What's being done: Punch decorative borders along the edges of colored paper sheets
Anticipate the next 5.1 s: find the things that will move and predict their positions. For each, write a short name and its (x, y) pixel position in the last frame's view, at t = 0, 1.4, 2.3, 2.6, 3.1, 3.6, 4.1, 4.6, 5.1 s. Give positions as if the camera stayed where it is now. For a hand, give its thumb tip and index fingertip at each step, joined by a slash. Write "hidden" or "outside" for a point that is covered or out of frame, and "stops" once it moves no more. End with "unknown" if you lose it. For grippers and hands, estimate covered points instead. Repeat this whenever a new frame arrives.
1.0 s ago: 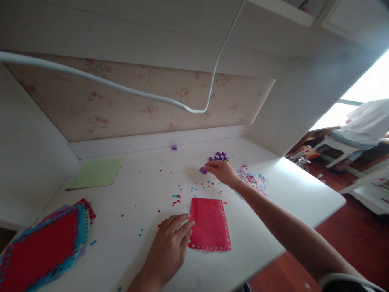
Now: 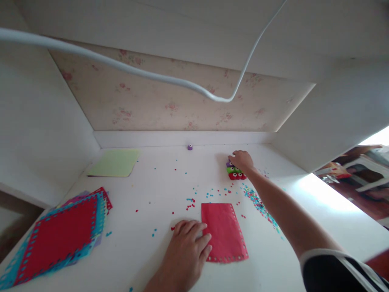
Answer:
red paper sheet with punched border: (223, 232) (223, 232) (231, 232) (228, 231) (227, 230) (228, 230) (229, 230) (229, 226) (229, 227)
purple craft punch: (190, 147) (185, 209) (189, 220) (191, 222) stops
left hand: (210, 246)/(215, 239) (182, 222)/(186, 203) (194, 225)/(195, 215) (195, 228)/(197, 217) (195, 230)/(198, 219) stops
right hand: (230, 156)/(232, 156) (194, 217)/(186, 197) (226, 208)/(225, 203) (223, 206)/(221, 203) (221, 206)/(219, 204) (222, 205)/(220, 203) (223, 204)/(221, 202) (225, 202)/(222, 200) (225, 202)/(224, 199)

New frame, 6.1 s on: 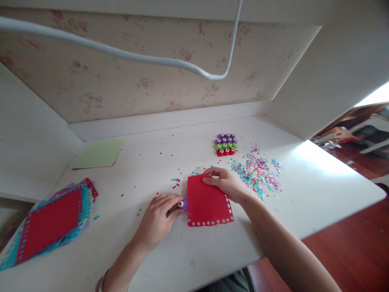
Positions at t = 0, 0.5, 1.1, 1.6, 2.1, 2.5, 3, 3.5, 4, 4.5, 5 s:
red paper sheet with punched border: (208, 201) (209, 201) (203, 203) (202, 204) (202, 205) (203, 205) (203, 205) (203, 206) (203, 205) (203, 205) (202, 208)
purple craft punch: (183, 204) (186, 207) (185, 208) (185, 211) (185, 211) (185, 212) (188, 214) (188, 214) (188, 213) (180, 213) (168, 207)
left hand: (182, 210)/(183, 200) (185, 213)/(186, 202) (182, 213)/(187, 203) (182, 215)/(187, 208) (183, 215)/(187, 208) (182, 206)/(185, 203) (191, 203)/(189, 215) (191, 204)/(189, 215) (191, 205)/(184, 211) (184, 203)/(180, 210) (169, 212)/(173, 201)
right hand: (203, 179)/(204, 177) (203, 179)/(203, 178) (202, 196)/(197, 185) (200, 204)/(194, 193) (200, 204)/(194, 193) (200, 205)/(195, 194) (201, 206)/(195, 194) stops

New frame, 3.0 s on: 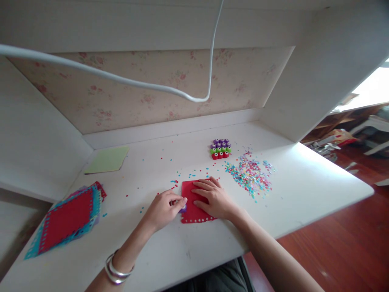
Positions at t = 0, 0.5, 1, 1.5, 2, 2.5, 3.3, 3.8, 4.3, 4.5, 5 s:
purple craft punch: (184, 208) (184, 209) (184, 209) (178, 209) (167, 204) (192, 197) (211, 143) hidden hidden hidden hidden
left hand: (186, 199)/(184, 209) (186, 200)/(185, 210) (187, 202)/(181, 208) (181, 199)/(177, 206) (168, 208)/(172, 199) (182, 202)/(183, 190) (184, 212)/(189, 204) (175, 201)/(183, 199) (168, 192)/(168, 194) stops
right hand: (196, 202)/(191, 192) (196, 202)/(191, 192) (196, 202)/(191, 193) (195, 203)/(190, 192) (195, 204)/(189, 193) (192, 201)/(187, 194) (208, 138)/(210, 138) (204, 137)/(206, 138) (197, 174)/(207, 181) stops

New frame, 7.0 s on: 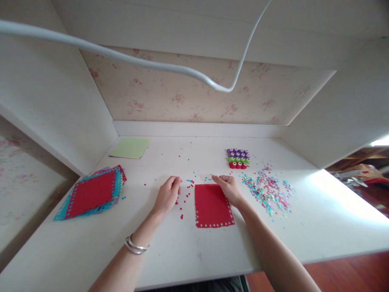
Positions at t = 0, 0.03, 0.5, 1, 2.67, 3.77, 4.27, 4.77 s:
left hand: (179, 178)/(182, 184) (180, 178)/(182, 185) (190, 180)/(191, 182) (235, 171)/(224, 157) (190, 150)/(183, 140) (174, 181)/(161, 188) stops
right hand: (213, 176)/(226, 185) (213, 176)/(226, 185) (226, 170)/(226, 183) (258, 147)/(253, 145) (210, 133)/(205, 136) (239, 172)/(245, 187) (238, 173)/(244, 186) (234, 173)/(239, 186)

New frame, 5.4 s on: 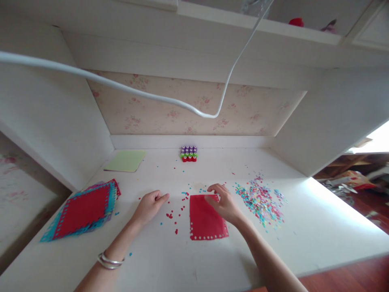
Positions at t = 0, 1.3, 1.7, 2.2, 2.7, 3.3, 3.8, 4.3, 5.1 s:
red paper sheet with punched border: (207, 217) (166, 181) (169, 185) (171, 185) (170, 185) (176, 189) stops
red craft punch: (194, 159) (194, 159) (194, 159) (196, 160) (199, 178) (197, 184) stops
left hand: (168, 194)/(156, 203) (160, 188)/(161, 186) (161, 190)/(159, 191) (164, 191)/(165, 189) (165, 190)/(165, 191) (171, 195)/(170, 198) stops
right hand: (209, 196)/(208, 194) (170, 184)/(170, 179) (193, 163)/(195, 156) (193, 161)/(193, 157) (200, 178)/(200, 175) (201, 181)/(199, 179) (198, 183)/(196, 179) stops

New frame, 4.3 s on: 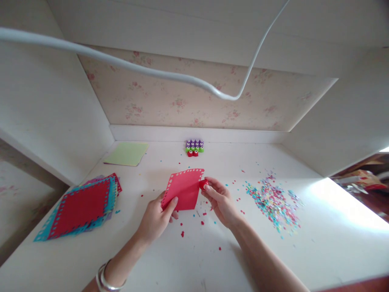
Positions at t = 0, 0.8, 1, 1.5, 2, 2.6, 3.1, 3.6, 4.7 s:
red craft punch: (203, 185) (205, 184) (204, 184) (204, 185) (203, 186) (204, 188) (205, 188) (208, 189) (213, 189)
left hand: (178, 198)/(177, 199) (178, 198)/(177, 201) (178, 199)/(177, 201) (178, 199)/(177, 200) (177, 200)/(178, 201) (180, 201)/(178, 206) (180, 203)/(176, 209) (181, 204)/(177, 211) (183, 204)/(178, 212)
right hand: (207, 185)/(205, 179) (209, 183)/(205, 181) (210, 183)/(206, 180) (208, 184)/(205, 180) (205, 188)/(203, 181) (204, 190)/(201, 182) (206, 189)/(203, 182) (204, 193)/(200, 185) (205, 190)/(201, 188)

